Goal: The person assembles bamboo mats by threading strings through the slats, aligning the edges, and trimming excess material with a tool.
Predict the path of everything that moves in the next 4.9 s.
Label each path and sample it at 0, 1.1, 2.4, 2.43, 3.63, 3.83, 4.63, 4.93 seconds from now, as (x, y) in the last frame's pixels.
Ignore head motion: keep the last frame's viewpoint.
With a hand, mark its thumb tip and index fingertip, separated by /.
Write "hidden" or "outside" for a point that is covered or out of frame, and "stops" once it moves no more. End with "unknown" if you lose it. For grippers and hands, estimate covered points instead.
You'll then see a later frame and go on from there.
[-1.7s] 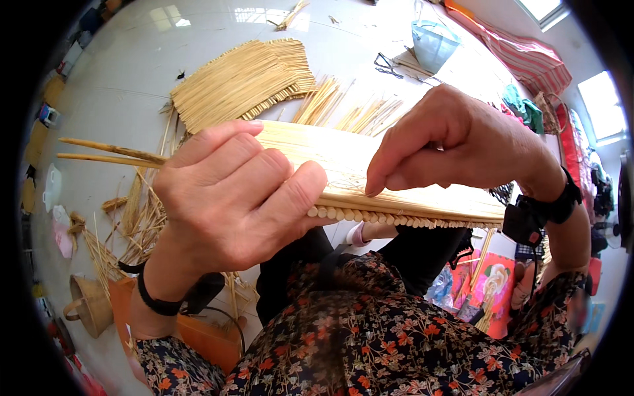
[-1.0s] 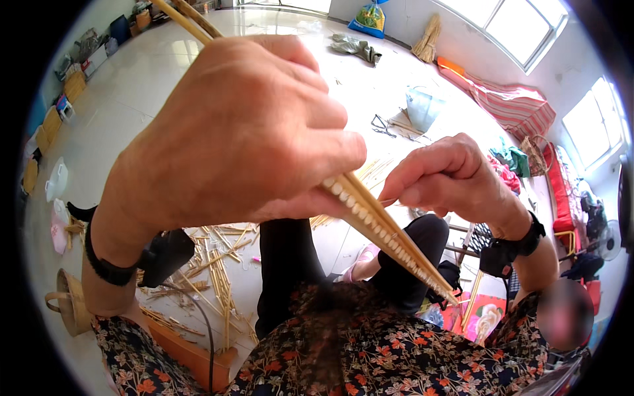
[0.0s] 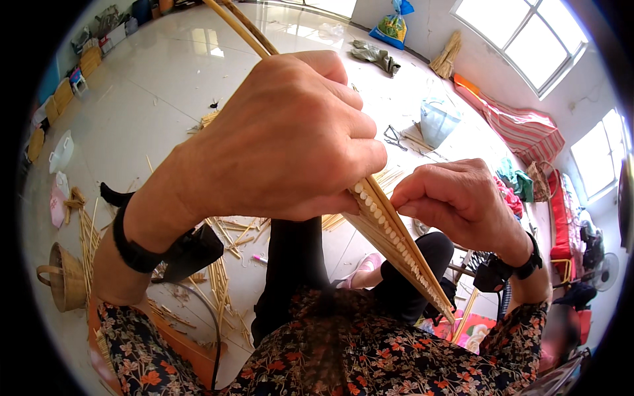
bamboo slat mat with long protruding stalks: (374, 213) (376, 203) (388, 204) (387, 205) (371, 192) (376, 193) stops
needle with white string: (394, 209) hidden (358, 255) (359, 257) (336, 245) (324, 247) (355, 269) (350, 280)
left hand: (341, 199)/(347, 163) (345, 189)/(344, 160) (351, 227)/(347, 214) (350, 230)/(348, 217) (334, 231)/(347, 219) (336, 224)/(346, 212) (331, 227)/(341, 216) (333, 228)/(347, 213)
right hand: (401, 209)/(400, 203) (376, 232)/(393, 169) (375, 261)/(362, 247) (374, 260)/(360, 243) (340, 242)/(334, 231) (319, 260)/(318, 257) (358, 280)/(363, 279) (351, 293)/(357, 289)

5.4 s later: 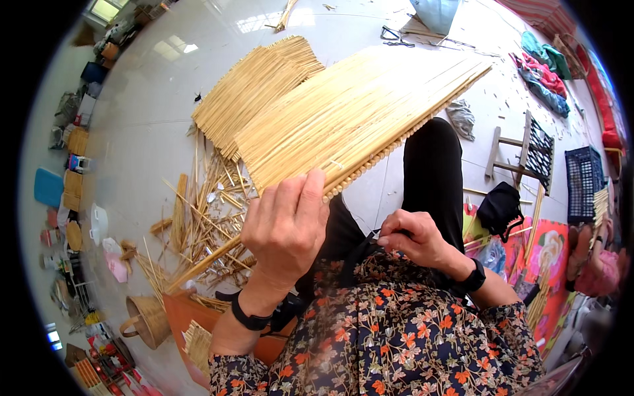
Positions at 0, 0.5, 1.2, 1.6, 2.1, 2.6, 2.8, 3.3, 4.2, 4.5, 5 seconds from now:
bamboo slat mat with long protruding stalks: (352, 117) (344, 127) (344, 130) (349, 132) (348, 129) (348, 129) (351, 121) (358, 145) (353, 139) (354, 135) (362, 127)
needle with white string: (375, 236) (382, 243) (395, 257) (407, 215) (350, 208) (343, 221) (340, 226) (382, 230) (368, 238) (369, 249) (411, 249)
left hand: (313, 200)/(318, 171) (322, 205)/(326, 191) (327, 211)/(328, 183) (319, 208)/(322, 179) (324, 212)/(326, 185) (321, 206)/(319, 183) (318, 199)/(313, 175) (321, 236)/(314, 214) (283, 225)/(289, 220) (282, 221)/(287, 217) (284, 225)/(289, 223)
right hand: (380, 244)/(383, 240) (366, 193)/(364, 177) (419, 291)/(412, 279) (413, 227)/(414, 210) (359, 217)/(349, 209) (349, 236)/(342, 230) (347, 245)/(344, 239) (401, 194)/(395, 207) (380, 219)/(379, 229) (397, 262)/(391, 262) (449, 257)/(444, 250)

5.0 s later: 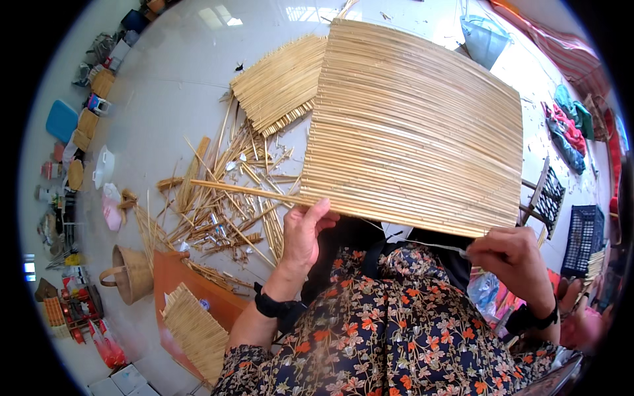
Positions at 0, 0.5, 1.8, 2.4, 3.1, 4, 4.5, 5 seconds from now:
bamboo slat mat with long protruding stalks: (416, 131) (416, 140) (418, 147) (410, 156) (385, 143) (393, 153) (404, 137) (408, 134)
needle with white string: (441, 247) (419, 157) hidden (431, 176) stops
yellow tape measure: hidden hidden hidden hidden hidden (518, 235) (407, 155) (364, 166)
left hand: (321, 202)/(325, 201) (320, 204)/(321, 198) (299, 204)/(295, 189) (275, 199)/(282, 190) (235, 191)/(242, 183) (273, 208)/(275, 199) (295, 196)/(297, 187) (326, 216)/(319, 199)
right hand: (474, 258)/(471, 251) (429, 167)/(421, 159) (378, 184)/(369, 171) (533, 219)/(531, 214) (438, 275)/(437, 271) (523, 237)/(520, 228) (427, 155)/(412, 151) (373, 170)/(365, 163)

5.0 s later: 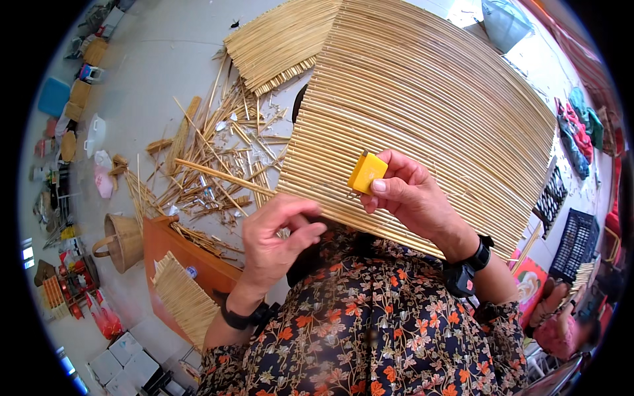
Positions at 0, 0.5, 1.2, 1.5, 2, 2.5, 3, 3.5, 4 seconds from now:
yellow tape measure: (368, 173) (382, 172) (370, 188) (365, 191) (379, 205) (371, 224) (351, 225) (335, 223) (337, 226)
left hand: (317, 226)/(310, 204) (360, 212)/(354, 175) (344, 195)/(350, 186) (342, 193)/(348, 188) (323, 197)/(332, 191) (301, 224)/(310, 227) (272, 202)/(278, 190) (283, 202)/(291, 184) (286, 197)/(293, 184)
right hand: (378, 182)/(368, 169) (394, 180)/(375, 161) (385, 196)/(377, 178) (387, 204)/(377, 183) (384, 206)/(363, 187) (352, 236)/(353, 226) (327, 201)/(329, 207) (310, 201)/(315, 207) (313, 202)/(319, 207)

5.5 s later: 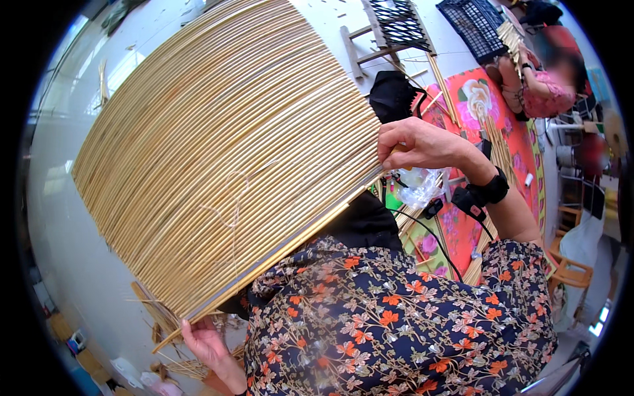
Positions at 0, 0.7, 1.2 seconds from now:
left hand: (182, 322)/(183, 311) (169, 325)/(171, 314) (166, 325)/(169, 315)

